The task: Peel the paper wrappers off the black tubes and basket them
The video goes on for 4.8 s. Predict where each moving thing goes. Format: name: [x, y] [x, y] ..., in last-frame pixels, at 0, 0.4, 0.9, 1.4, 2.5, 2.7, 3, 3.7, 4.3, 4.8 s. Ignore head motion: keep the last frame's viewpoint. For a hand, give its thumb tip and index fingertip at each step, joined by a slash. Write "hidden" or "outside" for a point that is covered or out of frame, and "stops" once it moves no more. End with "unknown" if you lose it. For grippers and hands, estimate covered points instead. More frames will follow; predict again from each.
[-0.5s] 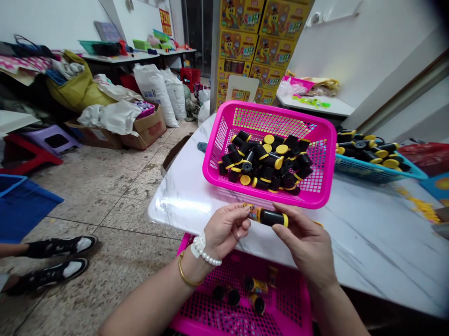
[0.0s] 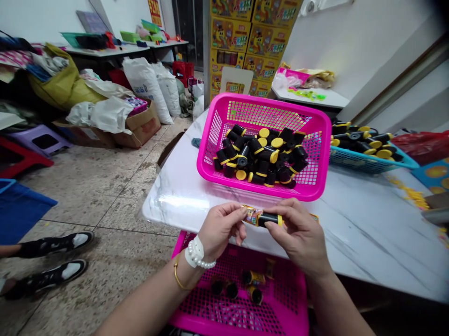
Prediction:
black tube with yellow cap: [269, 219] [265, 221] [262, 227] [264, 233] [246, 246] [242, 249] [246, 250] [248, 251] [243, 258] [239, 264]
yellow printed wrapper: [251, 216] [248, 215] [246, 222] [244, 227] [242, 245] [238, 245] [244, 248] [246, 245] [243, 256] [239, 264]
yellow printed wrapper: hidden hidden hidden hidden hidden hidden hidden hidden [288, 220] [267, 223]
left hand: [249, 208]/[249, 215] [249, 207]/[244, 212] [253, 225]/[249, 211] [262, 237]/[260, 225] [253, 246]/[253, 239] [251, 250]/[250, 242] [255, 258]/[257, 250] [253, 243]/[252, 262] [258, 249]/[254, 246] [263, 220]/[258, 228]
right hand: [266, 220]/[265, 212] [262, 222]/[263, 212] [262, 237]/[264, 220] [271, 243]/[274, 229] [255, 253]/[257, 239] [255, 261]/[257, 247] [250, 263]/[251, 258] [257, 265]/[255, 258] [292, 225]/[291, 224] [268, 223]/[267, 229]

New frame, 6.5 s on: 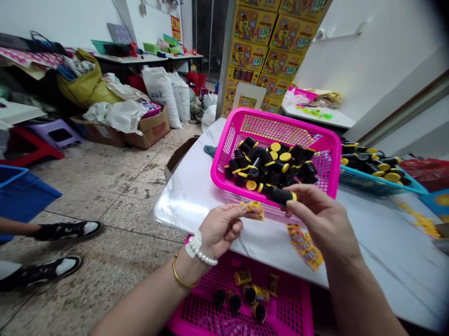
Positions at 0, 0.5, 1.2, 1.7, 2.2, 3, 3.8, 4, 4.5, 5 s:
black tube with yellow cap: [281, 196] [281, 219] [279, 231] [265, 236] [265, 242] [261, 281] hidden hidden hidden hidden
yellow printed wrapper: [253, 211] [261, 213] [265, 227] [263, 236] [262, 240] [259, 279] hidden hidden hidden hidden
yellow printed wrapper: hidden hidden hidden hidden hidden hidden [296, 231] [293, 234] [279, 241] [271, 238]
left hand: [251, 208]/[253, 211] [258, 209]/[257, 212] [257, 219]/[252, 210] [269, 234]/[265, 234] [271, 253]/[272, 239] [263, 253]/[257, 275] [260, 287]/[251, 276] [272, 250]/[266, 252] [264, 233]/[262, 237] [268, 244]/[263, 246]
right hand: [285, 199]/[285, 190] [284, 222]/[287, 216] [279, 240]/[283, 225] [270, 248]/[273, 231] [271, 245]/[270, 239] [269, 289]/[267, 280] [298, 233]/[297, 234] [289, 241]/[286, 238] [283, 237]/[280, 258] [272, 245]/[271, 259]

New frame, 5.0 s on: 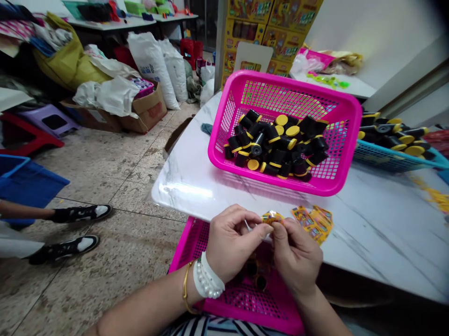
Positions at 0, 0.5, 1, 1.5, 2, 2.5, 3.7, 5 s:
black tube with yellow cap: hidden hidden hidden hidden hidden [284, 191] [274, 209] [273, 217]
yellow printed wrapper: [272, 219] [271, 218] [253, 212] [251, 192] [247, 193] [250, 200] [257, 204] [256, 212]
left hand: [268, 225]/[263, 227] [257, 222]/[252, 222] [252, 215]/[249, 219] [248, 191]/[246, 195] [246, 192]/[242, 195] [247, 196]/[246, 199] [253, 200]/[253, 205] [255, 206]/[254, 212]
right hand: [273, 226]/[271, 239] [271, 224]/[270, 237] [266, 215]/[262, 225] [278, 163]/[271, 152] [266, 163]/[272, 156] [290, 194]/[288, 181] [273, 209]/[265, 199] [273, 220]/[275, 211]

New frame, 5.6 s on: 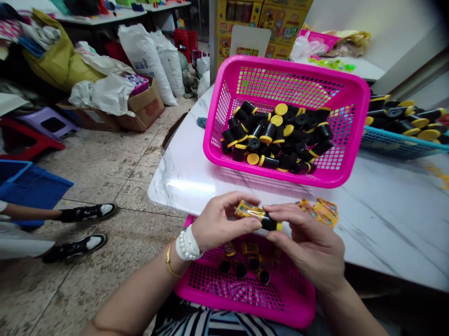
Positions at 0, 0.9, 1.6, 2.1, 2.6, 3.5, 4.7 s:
black tube with yellow cap: [269, 222] [257, 232] [255, 263] [248, 255] [249, 254] [246, 245] hidden
yellow printed wrapper: [250, 212] [254, 231] [254, 261] [247, 253] [248, 252] hidden hidden
yellow printed wrapper: hidden hidden hidden hidden hidden [303, 204] [259, 217]
left hand: [260, 227]/[255, 199] [263, 237]/[264, 226] [254, 240]/[250, 261] [252, 244]/[244, 260] [251, 242]/[249, 256] [250, 244]/[246, 241] [261, 223]/[260, 220]
right hand: [272, 232]/[274, 216] [261, 243]/[266, 228] [260, 272]/[259, 262] [254, 264]/[249, 262] [255, 264]/[252, 254] [309, 211]/[306, 213] [266, 222]/[260, 233]

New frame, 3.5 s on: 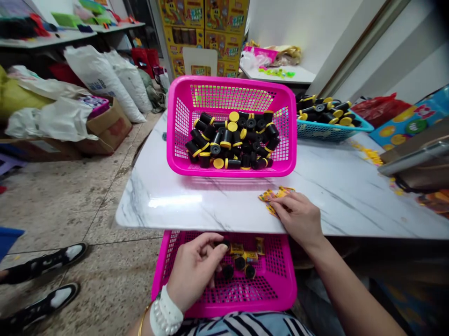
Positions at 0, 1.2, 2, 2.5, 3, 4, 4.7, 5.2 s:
black tube with yellow cap: hidden hidden hidden [231, 181] [233, 203] [240, 213] [245, 211] [245, 219]
yellow printed wrapper: [267, 196] [226, 216] [202, 199] [204, 203] [212, 203] [222, 215] [229, 211] [233, 217]
left hand: [225, 244]/[224, 242] [228, 222]/[228, 219] [199, 203]/[204, 204] [204, 204]/[203, 208] [210, 208]/[209, 215] [220, 208]/[218, 215] [225, 204]/[225, 211] [229, 216]/[220, 202]
right hand: [273, 201]/[271, 203] [233, 220]/[230, 231] [254, 132]/[244, 123] [236, 182]/[222, 170] [234, 206]/[227, 193] [242, 217]/[241, 203] [242, 216]/[243, 203] [240, 230]/[244, 213]

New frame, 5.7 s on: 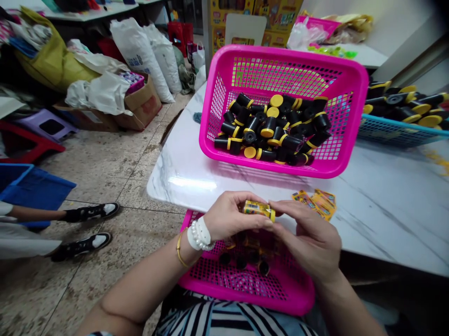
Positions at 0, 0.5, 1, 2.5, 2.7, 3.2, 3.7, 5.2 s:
black tube with yellow cap: [262, 211] [264, 218] [262, 238] [252, 251] [249, 253] [244, 274] hidden hidden
yellow printed wrapper: [257, 209] [260, 218] [259, 235] [249, 249] [244, 250] [243, 273] hidden hidden
left hand: [273, 227]/[269, 211] [265, 224]/[269, 211] [262, 229]/[256, 235] [257, 259]/[259, 247] [251, 258]/[250, 246] [244, 251]/[242, 259] unknown
right hand: [271, 225]/[274, 207] [270, 220]/[267, 211] [269, 244]/[268, 235] [259, 262]/[262, 249] [256, 263]/[254, 241] [249, 278]/[245, 270] [270, 211]/[266, 214] [286, 207]/[289, 197]

